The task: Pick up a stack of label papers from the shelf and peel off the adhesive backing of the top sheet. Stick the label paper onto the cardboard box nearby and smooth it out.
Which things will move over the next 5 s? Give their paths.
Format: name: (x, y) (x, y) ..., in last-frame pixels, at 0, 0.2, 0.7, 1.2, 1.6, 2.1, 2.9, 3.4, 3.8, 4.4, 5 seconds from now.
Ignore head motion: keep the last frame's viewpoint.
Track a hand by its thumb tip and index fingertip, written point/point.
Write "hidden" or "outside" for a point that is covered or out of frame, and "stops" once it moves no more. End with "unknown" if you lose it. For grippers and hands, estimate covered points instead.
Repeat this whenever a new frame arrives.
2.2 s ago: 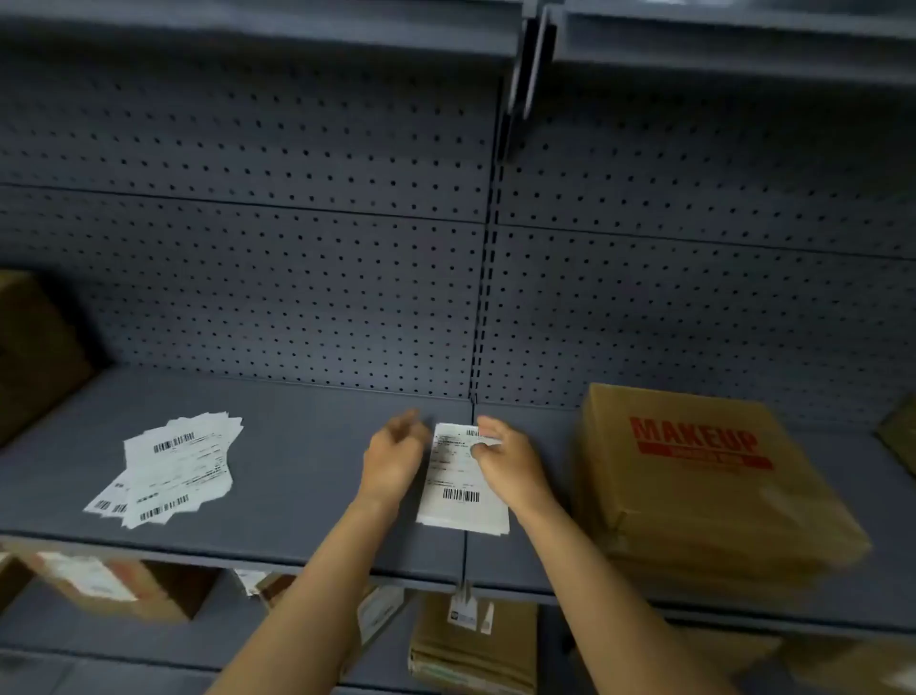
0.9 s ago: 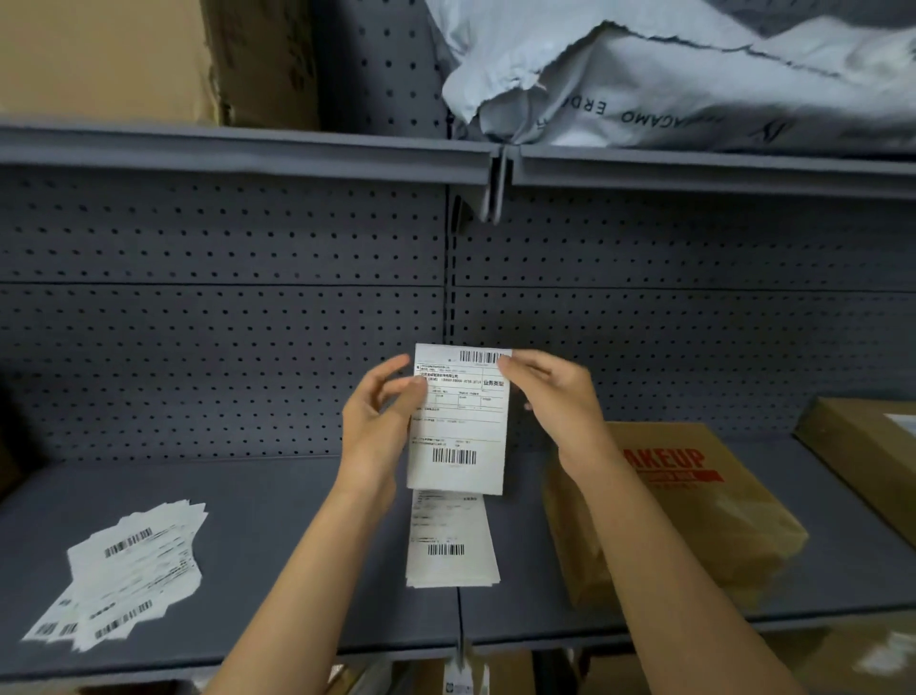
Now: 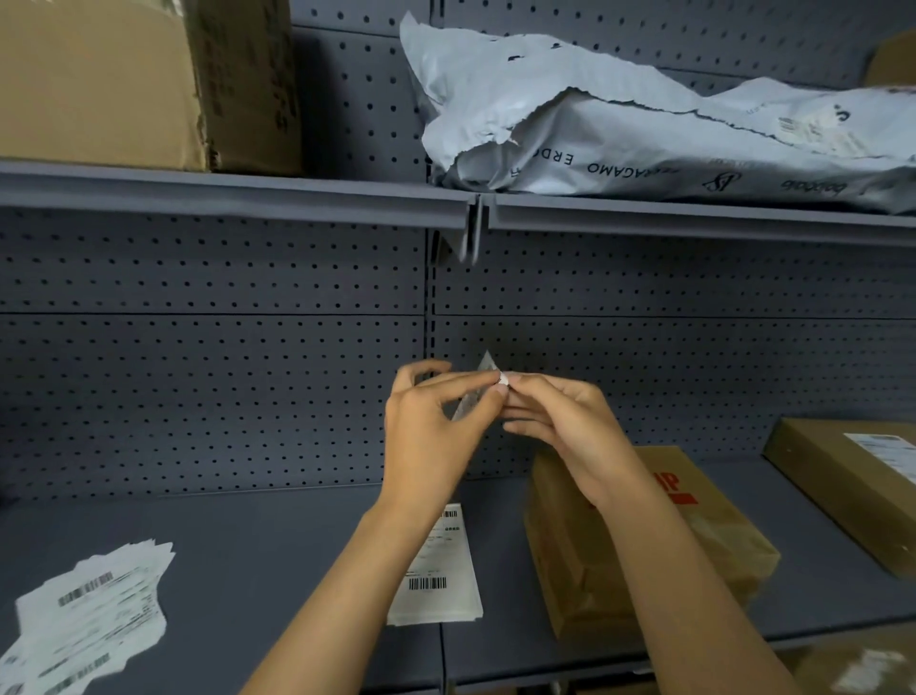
white printed shipping label: (479, 390) (489, 385) (485, 436) (495, 374) (462, 363) (418, 346) (345, 426) (344, 476) (326, 469) (340, 410) (421, 404)
translucent white backing paper: hidden hidden hidden (515, 426) (531, 368) (536, 364) (518, 450) (419, 550) (374, 543) (328, 531) (328, 531)
left hand: (498, 387)/(498, 368) (492, 389)/(498, 372) (503, 383)/(503, 374) (447, 360)/(460, 359) (404, 353)/(415, 349) (340, 345)/(355, 342) (311, 367)/(328, 367) (295, 432)/(314, 432) (287, 431)/(305, 431) (271, 404)/(275, 397) (368, 402)/(369, 415)
right hand: (512, 379)/(494, 376) (504, 385)/(488, 387) (505, 388)/(490, 392) (548, 377)/(532, 381) (591, 376)/(572, 380) (622, 373)/(604, 372) (551, 383)/(537, 399) (440, 495)/(445, 509) (343, 482)/(360, 473) (390, 402)/(387, 410) (470, 376)/(466, 382)

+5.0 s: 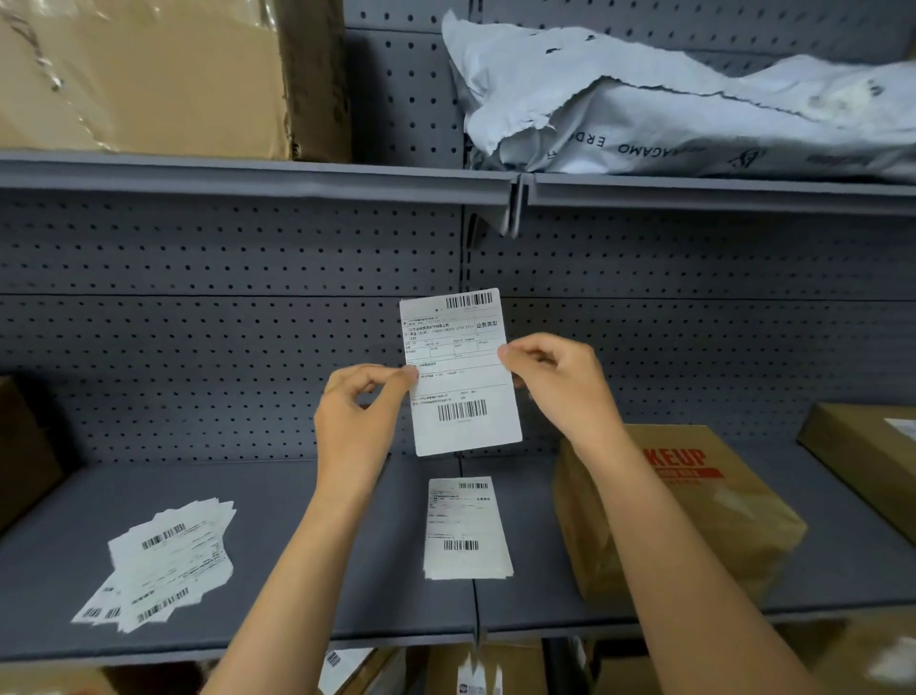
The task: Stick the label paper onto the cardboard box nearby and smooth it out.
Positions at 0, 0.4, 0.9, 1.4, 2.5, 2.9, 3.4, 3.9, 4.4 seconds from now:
white printed shipping label: (459, 373) (573, 385) (669, 429) (653, 454) (653, 466) stops
left hand: (412, 369)/(413, 382) (527, 378)/(529, 396) (637, 416)/(638, 429) (630, 440)/(623, 453) (627, 454)/(627, 444) (653, 470)/(631, 447) (655, 472)/(620, 437) (663, 488)/(605, 439) (651, 455)/(608, 419)
right hand: (504, 348)/(500, 354) (620, 360)/(612, 366) (723, 410)/(715, 416) (697, 436)/(698, 445) (702, 452)/(703, 456) (671, 476)/(678, 441) (703, 469)/(704, 440) (709, 479)/(714, 449) (659, 454)/(669, 420)

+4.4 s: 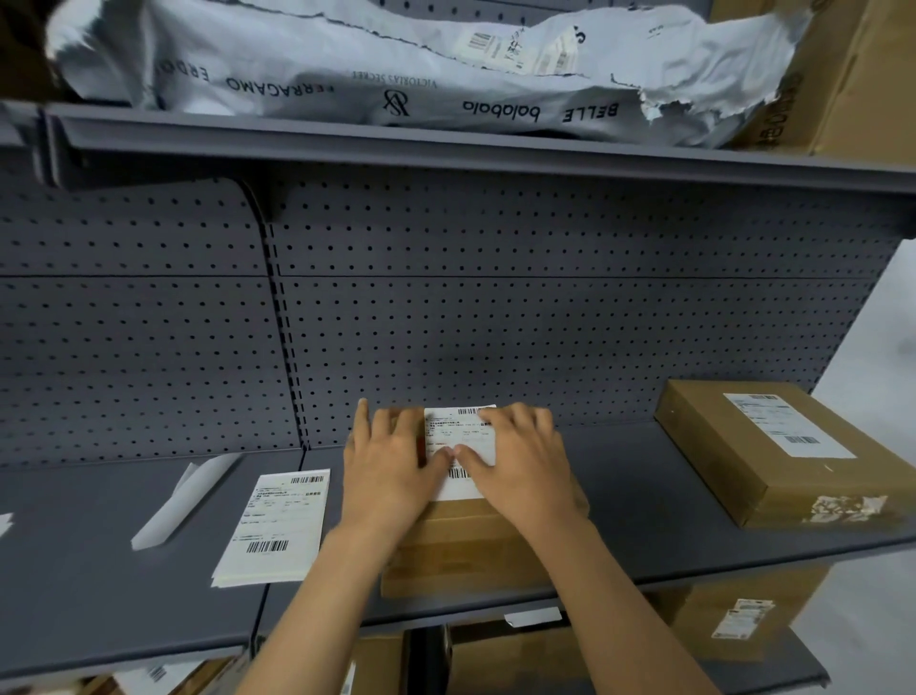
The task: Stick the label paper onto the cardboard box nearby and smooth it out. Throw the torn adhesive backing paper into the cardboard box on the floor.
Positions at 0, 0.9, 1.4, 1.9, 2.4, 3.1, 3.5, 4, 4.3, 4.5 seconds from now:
left hand: (451, 441)/(420, 405) (458, 435)/(413, 377) (451, 411)/(410, 369) (433, 422)/(396, 374) (447, 414)/(407, 375) (341, 374)/(335, 346) (150, 415)/(146, 381) (133, 513)/(140, 499) (139, 516)/(168, 537) (145, 514)/(169, 533)
right hand: (457, 440)/(483, 404) (476, 423)/(507, 387) (475, 405)/(500, 372) (484, 414)/(517, 377) (470, 408)/(501, 375) (420, 370)/(422, 343) (250, 388)/(250, 359) (197, 484)/(180, 463) (189, 483)/(202, 492) (163, 484)/(178, 484)

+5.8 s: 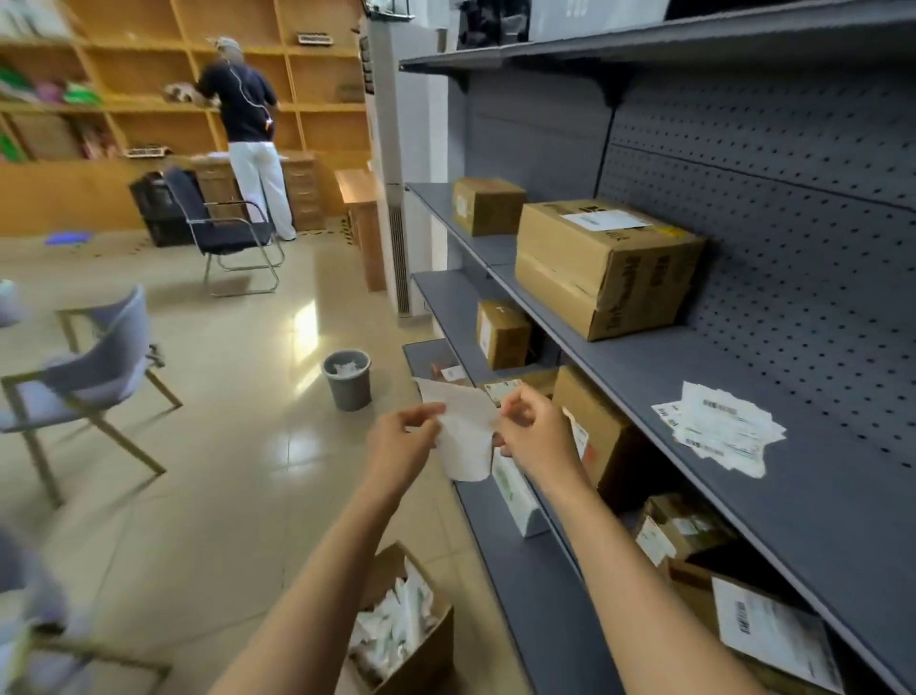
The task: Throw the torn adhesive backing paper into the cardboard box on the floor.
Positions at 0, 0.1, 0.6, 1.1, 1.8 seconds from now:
translucent white backing paper: (461, 428) (420, 413) (357, 419) (364, 532) (359, 590)
left hand: (433, 419)/(442, 403) (398, 414)/(408, 399) (334, 433)/(349, 426) (347, 540)/(352, 530) (334, 585)/(330, 568)
right hand: (499, 421)/(498, 420) (458, 411)/(444, 405) (387, 416)/(372, 411) (388, 531)/(374, 526) (384, 588)/(376, 582)

